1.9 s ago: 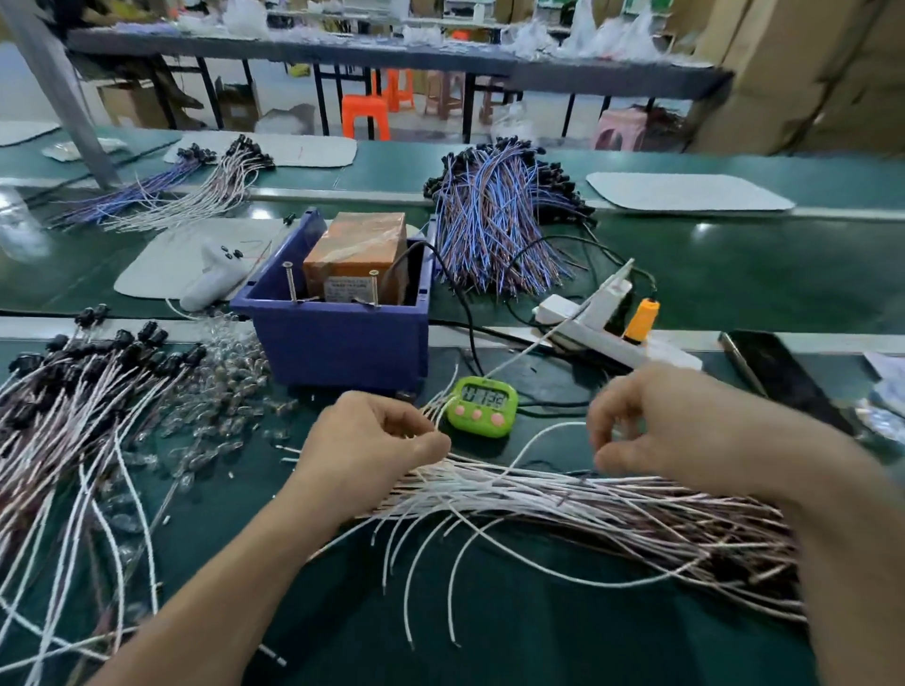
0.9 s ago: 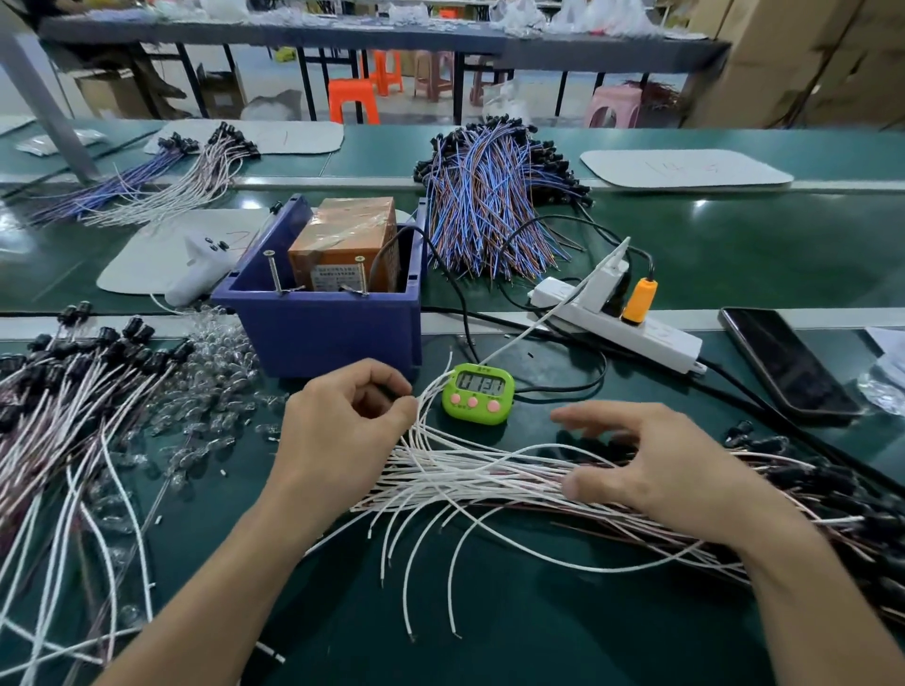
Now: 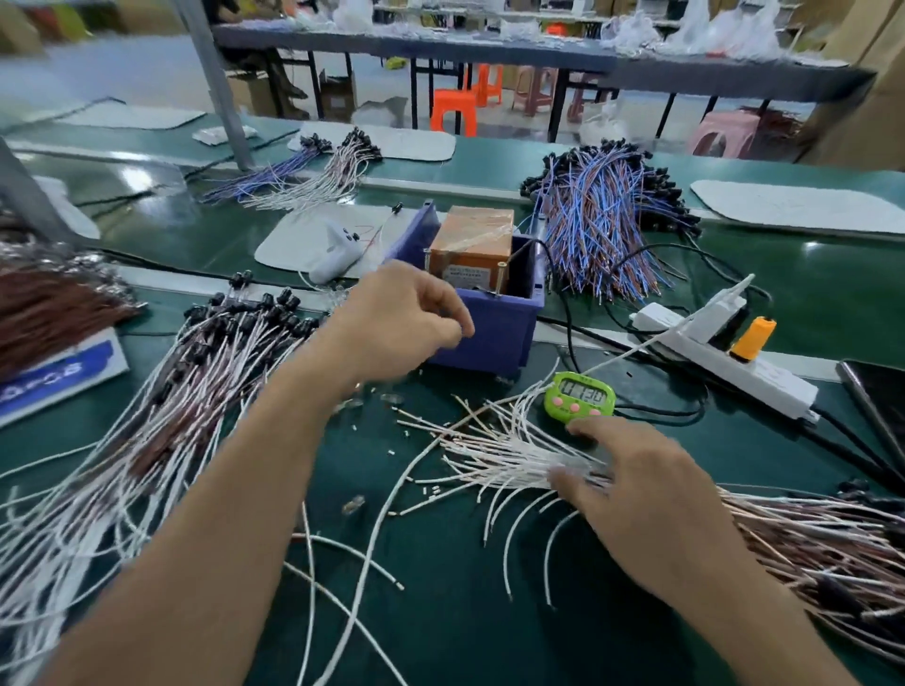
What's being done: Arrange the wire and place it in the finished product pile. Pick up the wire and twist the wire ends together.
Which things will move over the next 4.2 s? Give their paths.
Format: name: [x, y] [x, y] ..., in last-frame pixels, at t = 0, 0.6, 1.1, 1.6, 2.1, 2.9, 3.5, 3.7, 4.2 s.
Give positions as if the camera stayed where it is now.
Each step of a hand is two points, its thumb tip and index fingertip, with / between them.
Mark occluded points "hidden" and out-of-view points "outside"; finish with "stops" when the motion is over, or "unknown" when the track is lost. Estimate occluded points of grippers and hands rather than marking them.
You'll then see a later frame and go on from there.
white and brown wire with black socket: hidden hidden [254, 378] [248, 394] [237, 375] [499, 372] [526, 347] [518, 358] [587, 337]
bundle of white and brown wires: [693, 516] [658, 491] stops
left hand: [451, 337]/[472, 339] [220, 399]/[241, 375] [229, 395]/[232, 359] [184, 368]/[209, 380] [239, 328]/[273, 339] [426, 349]/[434, 349] [475, 362]/[493, 348] [466, 379]/[471, 370] [477, 382]/[487, 398]
right hand: [548, 472]/[562, 424] [288, 416]/[273, 419] [267, 370]/[281, 373] [267, 353]/[259, 360] [296, 270]/[282, 258] [677, 439]/[588, 397] [576, 346]/[567, 335] [567, 355]/[555, 345] [492, 383]/[473, 378]

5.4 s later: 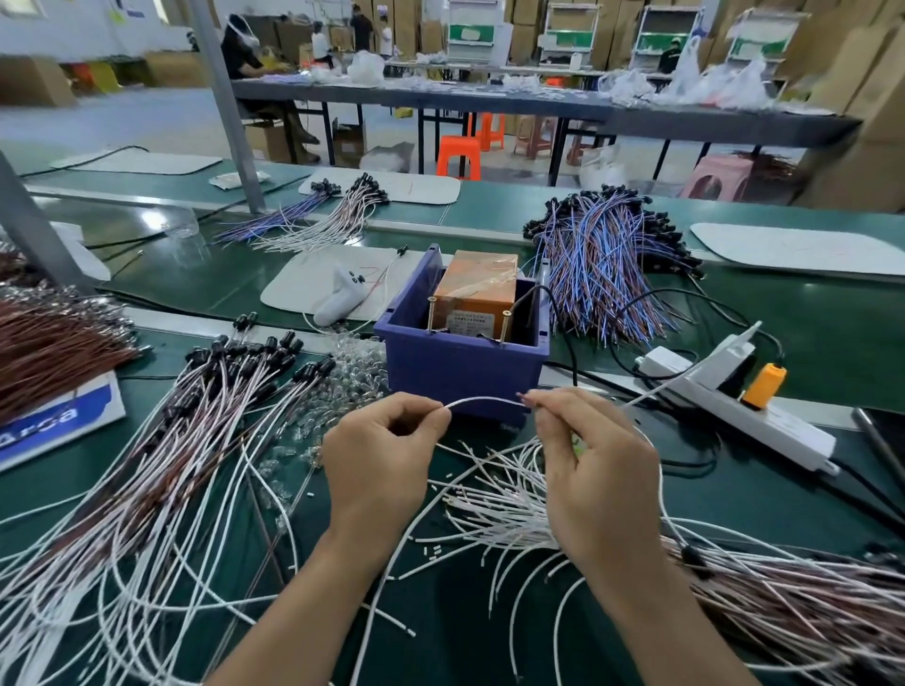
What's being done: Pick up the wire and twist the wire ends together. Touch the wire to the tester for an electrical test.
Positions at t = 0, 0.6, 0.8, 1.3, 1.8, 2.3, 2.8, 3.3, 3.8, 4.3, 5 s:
white and brown wire with black socket: [502, 402] [465, 410] [467, 412] [478, 405] [470, 413] [482, 404] [469, 450] [476, 447] [490, 398] [488, 403] [487, 413]
left hand: [450, 411]/[448, 414] [438, 383]/[438, 382] [428, 385]/[439, 392] [432, 408]/[449, 387] [434, 396]/[447, 396] [476, 416]/[474, 397] [418, 372]/[424, 377] [391, 339]/[395, 332] [395, 337]/[397, 327] [392, 332]/[391, 325] [391, 331]/[390, 324]
right hand: [543, 408]/[529, 394] [483, 408]/[470, 423] [481, 410]/[468, 428] [501, 405]/[483, 424] [494, 410]/[480, 425] [503, 405]/[482, 413] [516, 389]/[519, 403] [528, 393]/[509, 382] [507, 352]/[510, 350] [525, 345]/[529, 353] [535, 342]/[539, 346]

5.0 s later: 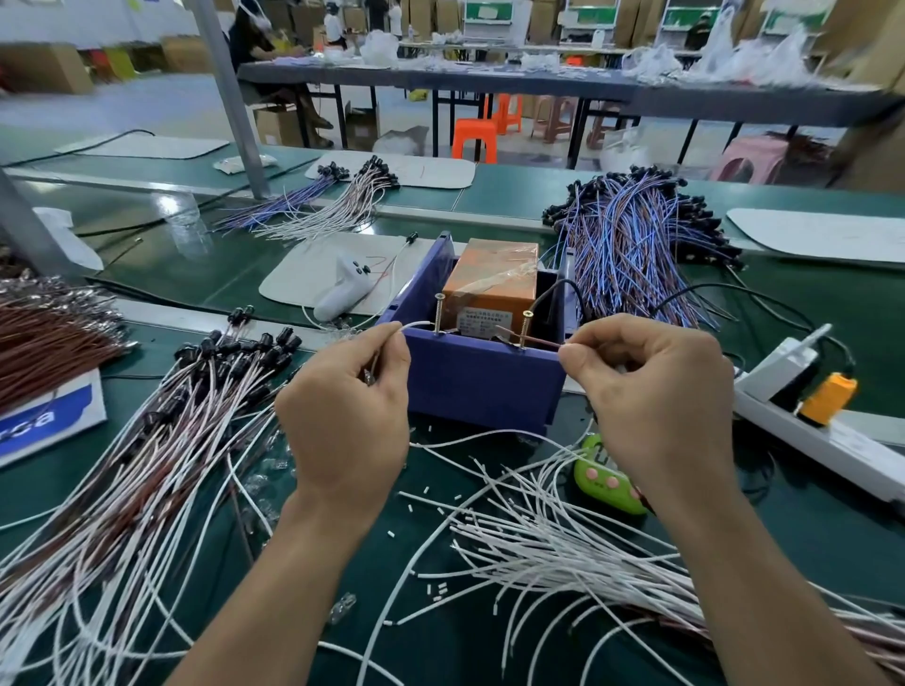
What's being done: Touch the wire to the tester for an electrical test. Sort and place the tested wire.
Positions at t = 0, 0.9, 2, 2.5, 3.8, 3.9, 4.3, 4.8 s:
white and brown wire with black socket: [502, 431] [503, 423] [677, 573] hidden outside outside outside outside
bundle of white and brown wires: [679, 587] [679, 587] [679, 587] [679, 587] outside outside outside outside
left hand: [391, 334]/[390, 325] [388, 331]/[389, 327] [552, 484]/[553, 506] [539, 426]/[508, 473] outside outside/[891, 611] [825, 656]/[827, 601] [787, 639]/[846, 599]
right hand: [560, 349]/[565, 354] [564, 349]/[569, 359] [704, 635]/[710, 623] outside/[682, 538] outside outside outside outside

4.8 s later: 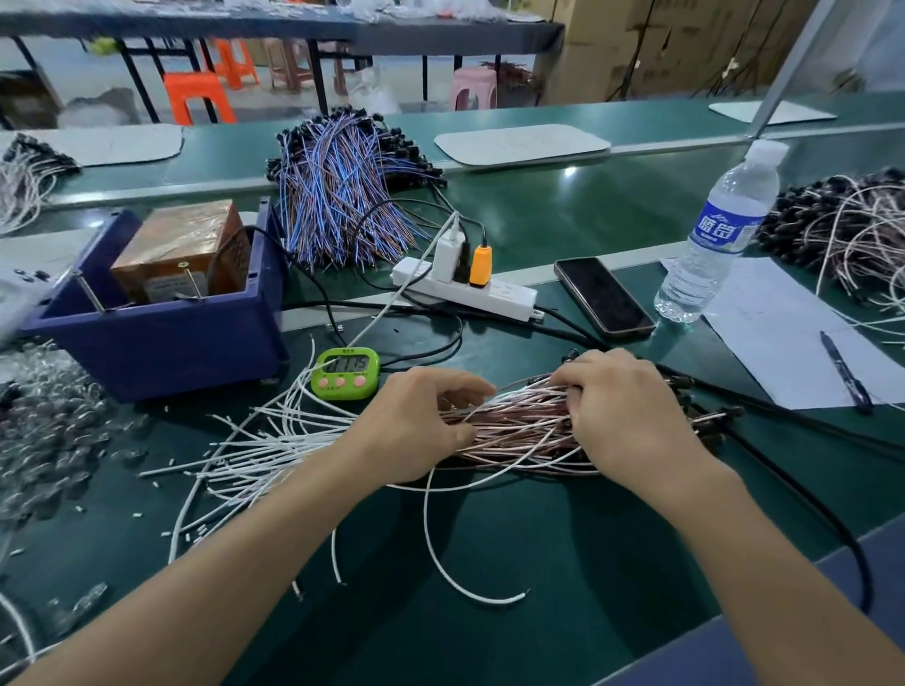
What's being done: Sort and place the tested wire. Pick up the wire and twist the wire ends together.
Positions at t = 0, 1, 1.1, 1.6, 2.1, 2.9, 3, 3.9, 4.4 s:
white and brown wire with black socket: hidden hidden hidden hidden hidden outside outside outside [128, 418]
bundle of white and brown wires: [512, 427] [457, 440] [440, 448] [382, 419] stops
left hand: [469, 429]/[492, 387] [439, 452]/[456, 423] [414, 455]/[427, 424] [101, 420]/[99, 432] outside outside outside outside outside
right hand: [573, 387]/[545, 380] [478, 451]/[471, 418] [468, 462]/[464, 411] [143, 429]/[96, 430] outside outside outside outside [219, 393]/[183, 410]

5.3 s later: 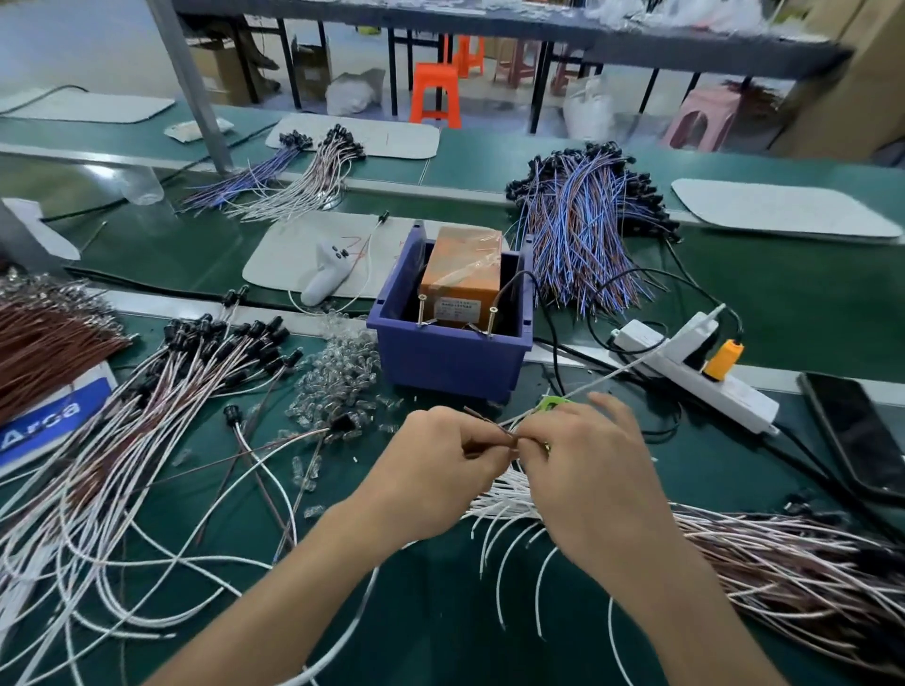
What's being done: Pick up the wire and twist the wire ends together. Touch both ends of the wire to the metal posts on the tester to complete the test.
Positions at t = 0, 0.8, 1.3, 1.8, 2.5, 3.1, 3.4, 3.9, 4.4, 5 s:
white and brown wire with black socket: [515, 443] [473, 436] [454, 427] [442, 416] [448, 410] [461, 417] [472, 410] [469, 428] [469, 431] [476, 429]
left hand: [498, 450]/[513, 470] [441, 440]/[459, 424] [422, 427]/[430, 414] [408, 412]/[407, 404] [409, 390]/[423, 389] [440, 381]/[449, 384] [391, 349]/[404, 356] [378, 354]/[378, 355] [407, 354]/[415, 351] [416, 351]/[426, 354]
right hand: [524, 429]/[512, 451] [491, 417]/[482, 433] [481, 419]/[467, 440] [469, 408]/[448, 432] [463, 413]/[438, 423] [475, 399]/[450, 400] [529, 361]/[507, 370] [538, 355]/[534, 361] [516, 352]/[516, 363] [520, 343]/[522, 356]

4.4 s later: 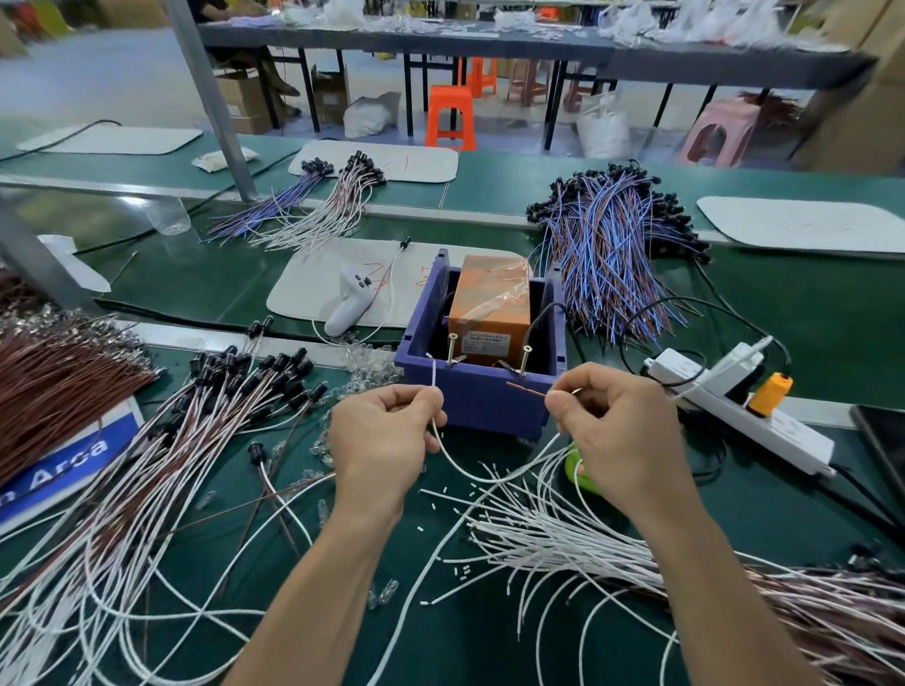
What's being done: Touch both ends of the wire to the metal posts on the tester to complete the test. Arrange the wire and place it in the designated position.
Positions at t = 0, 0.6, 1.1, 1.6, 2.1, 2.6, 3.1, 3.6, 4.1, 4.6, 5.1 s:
white and brown wire with black socket: [502, 478] [509, 475] [509, 473] [507, 474] [509, 470] [509, 480] [699, 543] [779, 518] [766, 588] [853, 660] [821, 656]
bundle of white and brown wires: [749, 591] [749, 591] [749, 591] [749, 591] [749, 591] [749, 591] [749, 591] [749, 591] [749, 591] [774, 604] [754, 594]
left hand: [435, 393]/[445, 392] [445, 389]/[456, 394] [440, 390]/[450, 400] [445, 385]/[458, 386] [444, 382]/[455, 381] [439, 394]/[452, 395] [541, 464]/[550, 486] [582, 513]/[584, 514] [621, 504]/[612, 493] [857, 632]/outside [748, 613]/[763, 587]
right hand: [551, 393]/[552, 406] [554, 383]/[557, 398] [552, 375]/[554, 391] [553, 370]/[552, 382] [544, 367]/[541, 377] [557, 405]/[559, 417] [774, 472]/[778, 489] [651, 577]/[651, 579] outside outside outside

